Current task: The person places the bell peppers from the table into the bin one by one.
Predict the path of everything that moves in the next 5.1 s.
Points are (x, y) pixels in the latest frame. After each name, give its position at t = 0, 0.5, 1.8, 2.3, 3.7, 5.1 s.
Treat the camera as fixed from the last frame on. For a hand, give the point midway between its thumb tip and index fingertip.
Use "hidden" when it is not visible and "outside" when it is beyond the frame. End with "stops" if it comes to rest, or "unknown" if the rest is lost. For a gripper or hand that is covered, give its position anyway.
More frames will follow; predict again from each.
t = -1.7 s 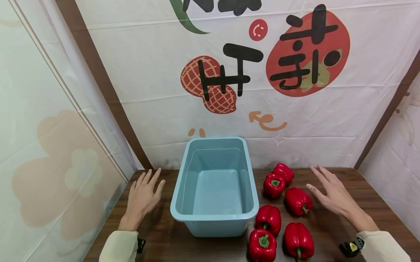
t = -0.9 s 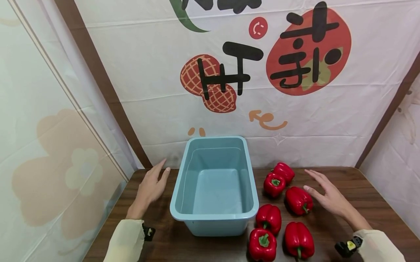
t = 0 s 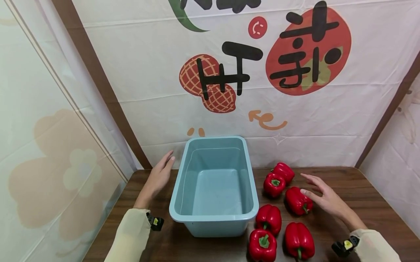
left hand: (165, 153) (172, 148) (186, 145) (187, 144) (188, 148) (188, 149)
right hand: (293, 183) (291, 184) (287, 188) (284, 188) (280, 191) (280, 192)

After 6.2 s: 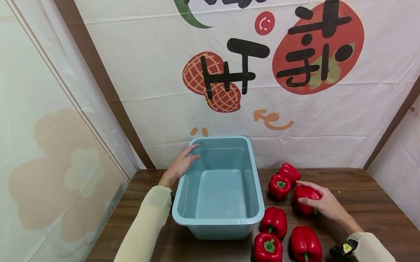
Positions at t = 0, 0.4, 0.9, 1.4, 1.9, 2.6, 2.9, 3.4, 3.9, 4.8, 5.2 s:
red bell pepper: (306, 199) (309, 197) (310, 194) (311, 191) (312, 187) (310, 179) (308, 177) (305, 173) (301, 171) (291, 167) (289, 166)
right hand: (289, 189) (292, 186) (294, 184) (295, 181) (296, 177) (293, 170) (292, 167) (289, 164) (284, 161) (275, 159) (274, 157)

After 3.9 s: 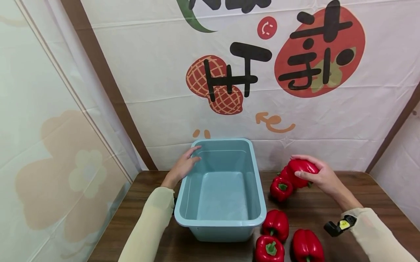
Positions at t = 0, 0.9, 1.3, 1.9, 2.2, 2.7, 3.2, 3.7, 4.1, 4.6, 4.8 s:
red bell pepper: (303, 173) (293, 169) (291, 168) (283, 164) (278, 163) (272, 159) (269, 157) (265, 157) (260, 159) (255, 161) (253, 162)
right hand: (286, 163) (277, 161) (276, 159) (268, 156) (263, 154) (256, 151) (254, 149) (249, 150) (244, 152) unknown

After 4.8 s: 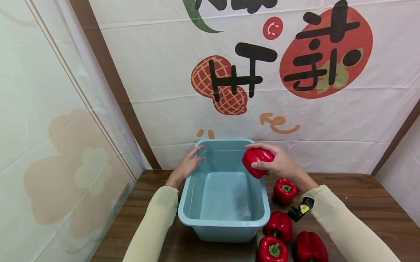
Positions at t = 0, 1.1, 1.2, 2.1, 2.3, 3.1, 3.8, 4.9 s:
red bell pepper: (257, 162) (248, 167) (247, 167) (242, 171) (242, 171) stops
right hand: (241, 156) (230, 161) (229, 161) (225, 166) (225, 167) (224, 170) (223, 171) (225, 168)

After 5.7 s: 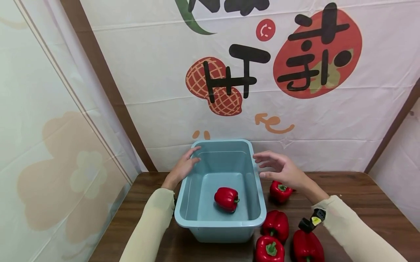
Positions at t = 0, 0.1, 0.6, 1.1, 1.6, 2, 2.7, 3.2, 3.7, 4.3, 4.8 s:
red bell pepper: (308, 247) (308, 247) (308, 247) (308, 247) (308, 247) (308, 247) (308, 247) (308, 247) (306, 245) (306, 242) (307, 237)
right hand: (249, 165) (253, 167) (273, 181) (282, 191) (286, 205) (288, 214) (289, 223) (289, 228) (289, 230) (288, 227) (289, 219)

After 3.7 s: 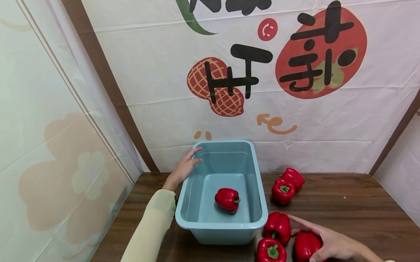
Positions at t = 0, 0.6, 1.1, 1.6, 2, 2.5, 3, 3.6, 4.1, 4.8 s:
red bell pepper: (309, 248) (309, 245) (310, 239) (310, 238) (310, 238) (310, 237) (310, 236) (311, 232) (314, 223) (313, 213)
right hand: (291, 232) (290, 229) (292, 221) (291, 221) (291, 222) (291, 222) (291, 221) (291, 218) (295, 209) (296, 200)

